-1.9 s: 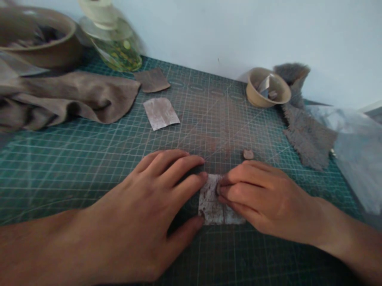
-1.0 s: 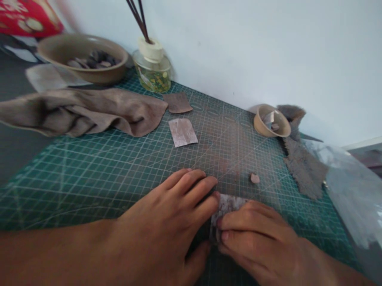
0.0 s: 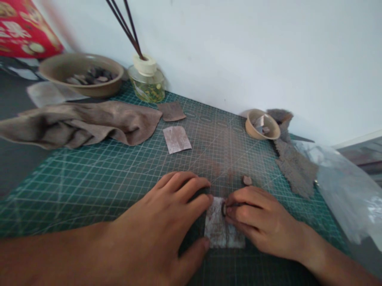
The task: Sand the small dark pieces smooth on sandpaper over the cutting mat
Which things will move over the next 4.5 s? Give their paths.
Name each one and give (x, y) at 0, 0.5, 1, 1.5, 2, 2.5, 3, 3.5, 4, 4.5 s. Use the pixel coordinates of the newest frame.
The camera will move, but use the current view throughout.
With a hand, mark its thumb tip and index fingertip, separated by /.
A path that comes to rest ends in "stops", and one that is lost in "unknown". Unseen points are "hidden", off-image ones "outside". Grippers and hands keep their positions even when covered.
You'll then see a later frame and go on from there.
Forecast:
small dark rounded piece: (224, 210) (224, 209) (231, 215) (218, 214) (232, 211) (215, 211) (231, 212) (215, 212) (229, 213) (215, 212)
left hand: (207, 233)/(213, 209) (195, 214)/(216, 204) (195, 229)/(214, 206) (195, 227)/(213, 204) (195, 228)/(213, 206) stops
right hand: (233, 216)/(231, 221) (231, 219)/(230, 221) (234, 229)/(238, 235) (231, 220)/(232, 225) (231, 223)/(235, 230) (229, 217)/(229, 223) (231, 223)/(237, 229) (228, 217)/(229, 222) (228, 224)/(234, 230) (228, 219)/(231, 224)

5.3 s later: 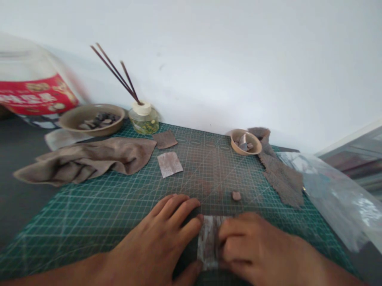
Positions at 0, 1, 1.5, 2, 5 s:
small dark rounded piece: (220, 249) (218, 251) (215, 216) (212, 250) hidden
right hand: (220, 245)/(225, 251) (221, 249)/(228, 255) (223, 235)/(226, 240) (221, 243)/(226, 249) (192, 262)/(190, 254)

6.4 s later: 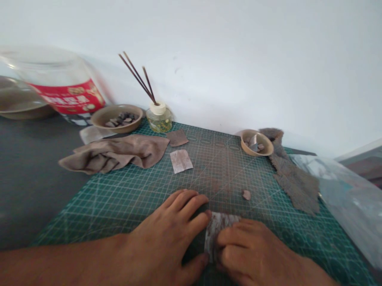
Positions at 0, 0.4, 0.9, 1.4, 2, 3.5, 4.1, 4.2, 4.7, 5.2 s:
small dark rounded piece: (216, 251) (227, 210) (215, 247) (232, 230) (229, 236) stops
left hand: (206, 255)/(211, 223) (204, 253)/(212, 222) (203, 252)/(212, 222) (204, 251)/(213, 222) (211, 240)/(215, 216) (211, 224)/(212, 203) (211, 226)/(213, 205) (211, 227)/(214, 207) (210, 228)/(213, 208) (201, 217)/(199, 198)
right hand: (227, 247)/(230, 253) (233, 226)/(234, 234) (225, 249)/(229, 254) (231, 238)/(235, 242) (248, 215)/(237, 198) (227, 251)/(214, 242) (228, 246)/(214, 241) (227, 246)/(215, 240) (223, 237)/(221, 219) (240, 217)/(237, 201)

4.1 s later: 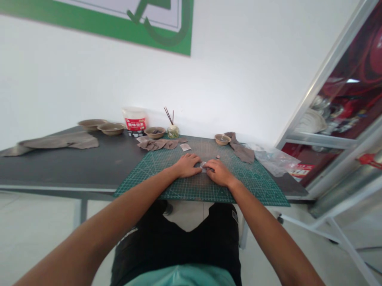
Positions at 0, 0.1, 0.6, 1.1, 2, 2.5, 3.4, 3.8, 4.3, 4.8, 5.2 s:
left hand: (201, 168)/(201, 162) (201, 169)/(202, 162) (200, 168)/(201, 162) (196, 161)/(194, 156) (192, 161)/(190, 157) (193, 163)/(191, 158) (203, 162)/(200, 159) (202, 162)/(203, 161) (201, 168)/(203, 166) (200, 169)/(204, 165) (198, 167)/(205, 156)
right hand: (207, 170)/(202, 168) (207, 169)/(202, 168) (205, 165)/(204, 161) (212, 159)/(211, 156) (216, 157)/(215, 155) unknown

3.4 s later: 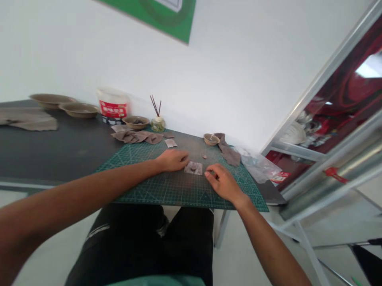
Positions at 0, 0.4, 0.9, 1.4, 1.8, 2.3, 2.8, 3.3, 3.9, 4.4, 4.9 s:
left hand: (188, 164)/(186, 161) (187, 164)/(188, 164) (185, 171)/(188, 169) (183, 172)/(188, 168) (181, 170)/(191, 159) stops
right hand: (207, 176)/(206, 176) (196, 172)/(192, 165) (192, 171)/(190, 170) (190, 172)/(190, 172) (191, 171)/(192, 172) (193, 168)/(191, 168) (189, 172)/(189, 174) (192, 168)/(192, 169) (192, 169)/(192, 171) (193, 172)/(193, 173) (193, 168)/(193, 169)

